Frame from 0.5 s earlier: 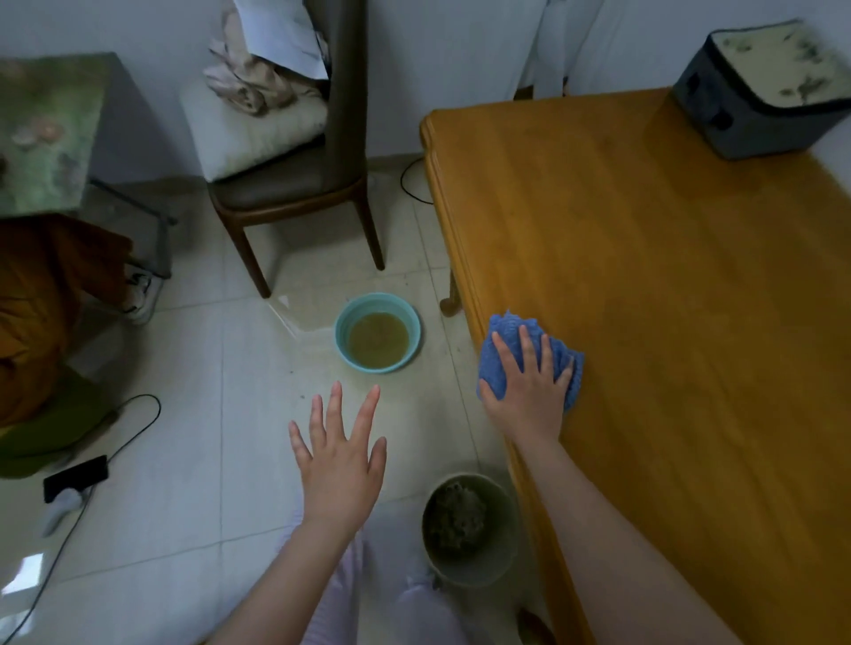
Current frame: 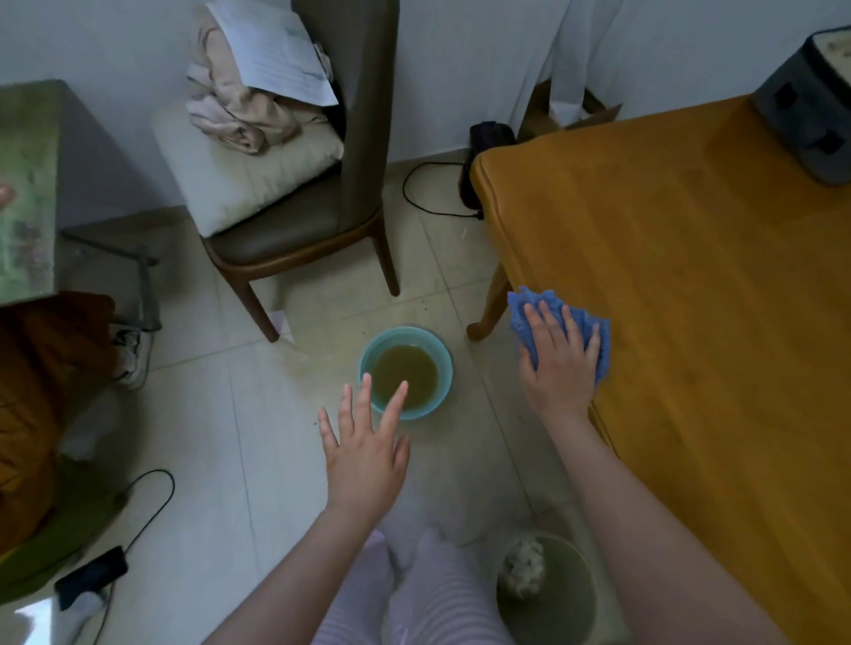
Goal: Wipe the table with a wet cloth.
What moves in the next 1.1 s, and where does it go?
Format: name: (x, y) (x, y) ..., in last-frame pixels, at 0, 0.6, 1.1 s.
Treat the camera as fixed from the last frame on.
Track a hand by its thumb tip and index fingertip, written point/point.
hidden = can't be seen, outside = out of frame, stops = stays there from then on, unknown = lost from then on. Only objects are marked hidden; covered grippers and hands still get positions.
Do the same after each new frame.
blue cloth: (560, 332) (432, 337) (422, 360)
left hand: (406, 438)/(399, 383) (393, 382)/(383, 346) (392, 370)/(390, 341)
right hand: (527, 343)/(534, 305) (433, 346)/(436, 334) (420, 367)/(427, 352)

